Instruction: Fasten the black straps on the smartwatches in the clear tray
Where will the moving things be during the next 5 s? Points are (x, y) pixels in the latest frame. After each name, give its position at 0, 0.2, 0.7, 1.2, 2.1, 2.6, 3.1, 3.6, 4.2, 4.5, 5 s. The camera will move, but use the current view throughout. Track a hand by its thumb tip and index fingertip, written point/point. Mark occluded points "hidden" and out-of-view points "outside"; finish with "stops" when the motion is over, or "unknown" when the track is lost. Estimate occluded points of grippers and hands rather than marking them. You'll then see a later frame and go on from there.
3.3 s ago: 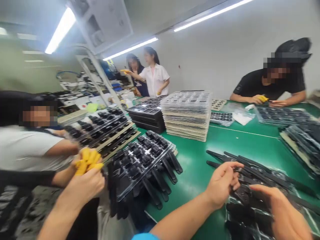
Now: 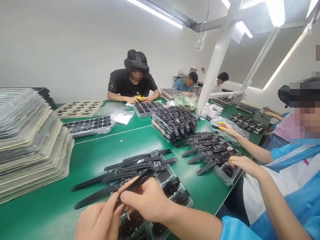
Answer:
black smartwatch with strap: (127, 193) (131, 195) (124, 205) (126, 202) (123, 216) (128, 203) (124, 204) (127, 207) (116, 208) (117, 209) (119, 207)
left hand: (124, 203)/(128, 187) (119, 211)/(122, 193) (116, 220)/(124, 208) (118, 220)/(127, 207) (116, 221)/(124, 206) (119, 215)/(121, 200) (124, 212)/(128, 199) (122, 214)/(125, 202) (119, 214)/(114, 194) (118, 212)/(114, 200) (118, 212)/(115, 202)
right hand: (119, 196)/(121, 196) (122, 196)/(124, 192) (124, 197)/(122, 200) (124, 197)/(122, 206) (113, 234)/(106, 213) (120, 208)/(123, 203) (134, 201)/(132, 175) (140, 194)/(131, 202) (128, 205)/(122, 205) (129, 202)/(123, 205) (129, 203)/(122, 201)

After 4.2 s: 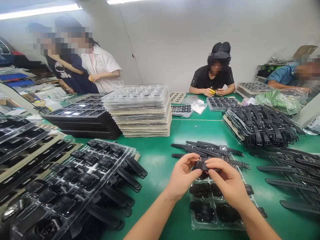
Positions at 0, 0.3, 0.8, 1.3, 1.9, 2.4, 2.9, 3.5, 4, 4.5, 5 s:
black smartwatch with strap: (202, 167) (202, 168) (204, 168) (203, 169) (202, 173) (206, 174) (211, 177) (211, 174) (205, 173) stops
left hand: (204, 172)/(200, 157) (204, 171)/(200, 161) (203, 170)/(200, 163) (204, 173)/(200, 163) (208, 178)/(206, 166) (213, 184)/(210, 168) (214, 185)/(214, 173) (211, 180)/(208, 169) (208, 177)/(207, 169) (205, 175)/(203, 168) (205, 172)/(203, 164)
right hand: (210, 171)/(207, 168) (209, 170)/(206, 168) (209, 169)/(206, 166) (210, 173)/(208, 170) (209, 174)/(208, 172) (214, 173)/(212, 169) (222, 171)/(220, 170) (219, 172)/(214, 170) (211, 173)/(204, 171) (209, 172)/(205, 171) (208, 174)/(204, 169)

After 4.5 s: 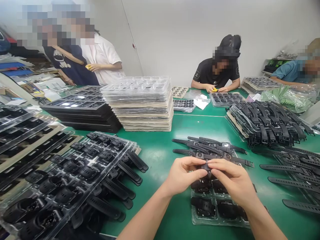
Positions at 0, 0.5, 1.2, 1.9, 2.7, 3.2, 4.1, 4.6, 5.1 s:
black smartwatch with strap: (207, 169) (206, 169) (207, 169) (205, 168) (206, 174) (217, 175) (234, 169) stops
left hand: (209, 173)/(206, 165) (209, 169)/(206, 161) (207, 173)/(208, 164) (204, 170)/(205, 163) (203, 170)/(213, 168) (199, 170)/(210, 167) (193, 157)/(198, 156) (189, 154)/(193, 154) (191, 155)/(194, 156)
right hand: (213, 170)/(208, 168) (211, 171)/(207, 167) (213, 170)/(206, 167) (211, 168)/(204, 167) (206, 173)/(208, 170) (216, 164)/(215, 163) (227, 162)/(225, 164) (199, 156)/(201, 152) (199, 159)/(207, 161)

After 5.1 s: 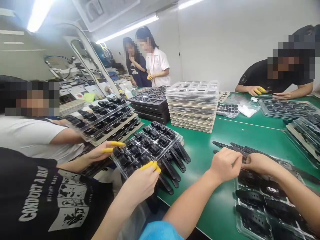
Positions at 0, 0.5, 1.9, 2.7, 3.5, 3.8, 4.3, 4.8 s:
black smartwatch with strap: (245, 163) (246, 162) (233, 144) (270, 178) (274, 180) (274, 183) stops
left hand: (241, 158)/(245, 160) (240, 158)/(244, 161) (234, 142)/(229, 142) (261, 164)/(258, 173) (264, 181)/(270, 173) (269, 185)/(271, 178) (277, 193)/(272, 180) (276, 190)/(274, 178)

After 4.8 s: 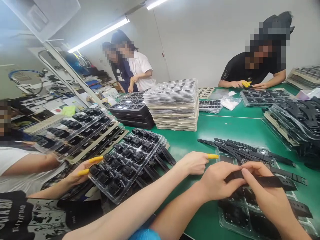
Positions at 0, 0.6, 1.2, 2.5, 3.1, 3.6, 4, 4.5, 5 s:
black smartwatch with strap: (247, 179) (230, 178) (236, 175) (236, 178) (238, 180) (238, 181) (235, 178) (248, 198) (243, 190)
left hand: (248, 185)/(247, 172) (224, 155)/(226, 152) (237, 167)/(235, 160) (240, 169)/(236, 164) (238, 168)/(236, 163) (240, 171)/(235, 165) (236, 166)/(236, 165) (252, 187)/(244, 193) (252, 183)/(252, 194)
right hand: (242, 171)/(241, 170) (248, 172)/(256, 150) (243, 172)/(238, 163) (242, 173)/(238, 170) (243, 173)/(239, 170) (242, 172)/(239, 170) (239, 173)/(233, 168) (243, 177)/(247, 188) (261, 158)/(258, 166)

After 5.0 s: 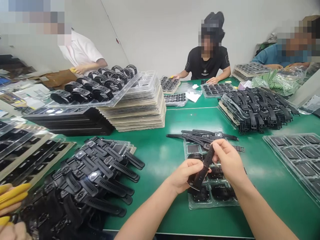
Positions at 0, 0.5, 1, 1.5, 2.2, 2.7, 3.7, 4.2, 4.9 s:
black smartwatch with strap: (201, 175) (203, 171) (202, 170) (204, 170) (200, 159) (194, 158) (198, 160) (202, 162) (202, 162)
left hand: (206, 167)/(208, 176) (204, 166)/(210, 169) (204, 166)/(209, 170) (204, 169)/(211, 167) (196, 162)/(200, 155) (193, 160)/(199, 157) (198, 161)/(197, 154) (199, 164)/(200, 157) (200, 165)/(201, 157)
right hand: (212, 143)/(212, 149) (205, 147)/(204, 138) (207, 145)/(206, 136) (206, 145)/(205, 137) (201, 150)/(198, 152) (197, 158)/(192, 156) (198, 158)/(197, 156) (205, 158)/(204, 142) (210, 158)/(204, 159)

